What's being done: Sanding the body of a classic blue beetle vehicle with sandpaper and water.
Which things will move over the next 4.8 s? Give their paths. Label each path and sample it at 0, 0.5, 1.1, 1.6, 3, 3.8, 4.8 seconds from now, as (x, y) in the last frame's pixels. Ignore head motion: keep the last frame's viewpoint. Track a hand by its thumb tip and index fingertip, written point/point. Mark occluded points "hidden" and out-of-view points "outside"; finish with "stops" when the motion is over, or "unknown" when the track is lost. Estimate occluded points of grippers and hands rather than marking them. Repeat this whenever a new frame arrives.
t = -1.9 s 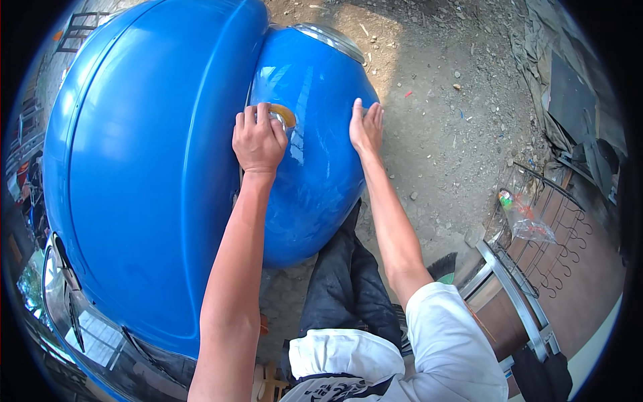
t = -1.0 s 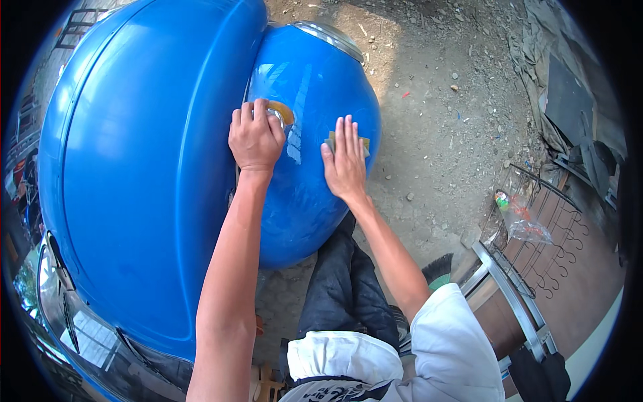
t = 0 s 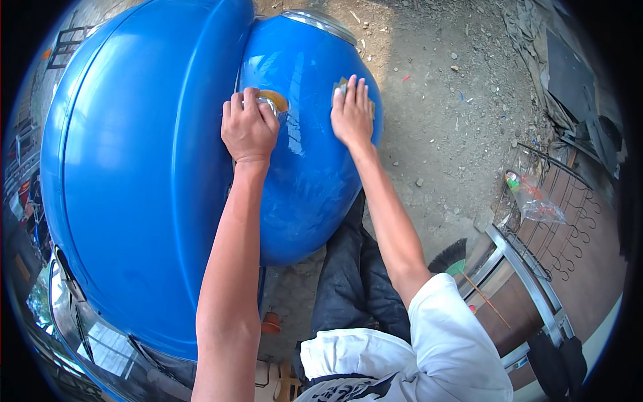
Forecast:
folded sheet of sandpaper: (353, 98) (356, 109) (360, 102) (353, 98) (340, 117) (365, 82) (344, 92)
left hand: (259, 100)/(260, 93) (256, 98)/(256, 91) (257, 96)/(257, 89) (257, 99)/(258, 92) (254, 106)/(254, 96) (251, 112)/(252, 101) (233, 104)/(230, 109)
right hand: (344, 95)/(362, 82) (331, 136)/(344, 109) (358, 103)/(374, 101) (348, 96)/(360, 87) (337, 114)/(354, 98) (360, 82)/(369, 79) (347, 89)/(351, 84)

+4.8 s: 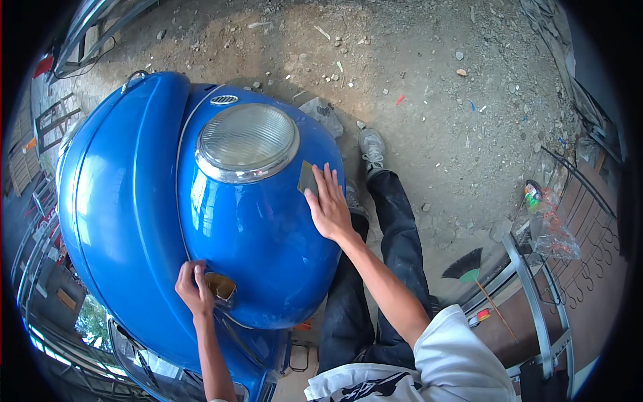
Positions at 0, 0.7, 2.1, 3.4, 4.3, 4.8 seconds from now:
folded sheet of sandpaper: (310, 180) (302, 153) (232, 212) (306, 243) (275, 266) (271, 303)
left hand: (200, 262)/(202, 257) (243, 166)/(222, 138) (235, 278)/(224, 270) (287, 297)/(287, 302) (291, 295)/(285, 296) (295, 293)/(293, 295)
right hand: (310, 181)/(320, 159) (302, 156)/(309, 140) (235, 230)/(214, 204) (317, 247)/(288, 248) (286, 266)/(266, 270) (275, 302)/(268, 305)

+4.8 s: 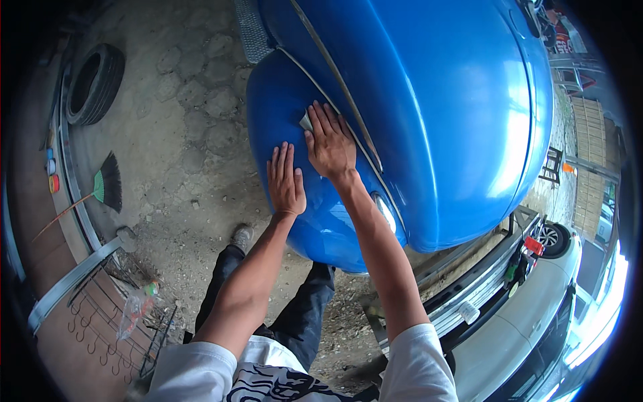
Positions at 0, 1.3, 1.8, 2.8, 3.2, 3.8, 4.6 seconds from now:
folded sheet of sandpaper: (313, 122) (293, 94) (303, 120) (298, 133) (312, 166) (310, 94) (308, 126)
left hand: (296, 168)/(290, 145) (305, 172)/(286, 159) (294, 170)/(277, 158) (291, 172)/(277, 161) (288, 174)/(277, 165) (286, 164)/(277, 155) (304, 211)/(286, 207)
right hand: (309, 132)/(313, 108) (285, 107)/(289, 82) (300, 132)/(297, 105) (301, 141)/(291, 120) (312, 163)/(300, 143) (313, 115)/(308, 92) (308, 140)/(298, 118)

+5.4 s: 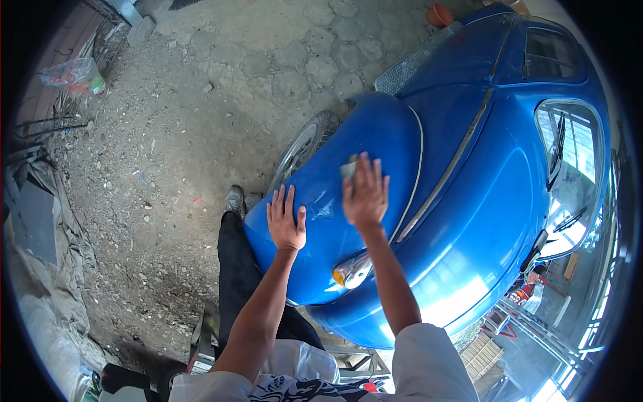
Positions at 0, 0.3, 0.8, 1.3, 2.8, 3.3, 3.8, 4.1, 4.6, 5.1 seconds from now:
folded sheet of sandpaper: (354, 168) (345, 160) (371, 189) (336, 234) (188, 61) outside outside outside outside (455, 33)
right hand: (351, 173)/(359, 152) (352, 164)/(362, 145) (371, 197)/(380, 179) (339, 247)/(342, 236) (186, 64)/(208, 44) outside outside outside outside (446, 22)/(444, 27)

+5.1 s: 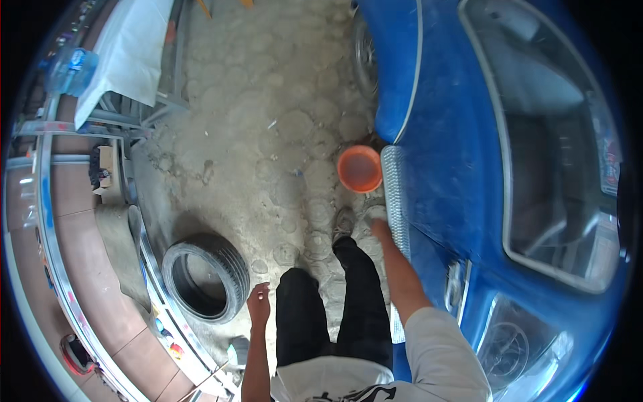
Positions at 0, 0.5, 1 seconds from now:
folded sheet of sandpaper: (377, 214) (349, 180) (357, 187)
left hand: (259, 291)/(261, 288) (280, 269)/(276, 269) (266, 260)/(263, 260)
right hand: (359, 226)/(361, 224) (342, 181)/(344, 179) (357, 187)/(359, 190)

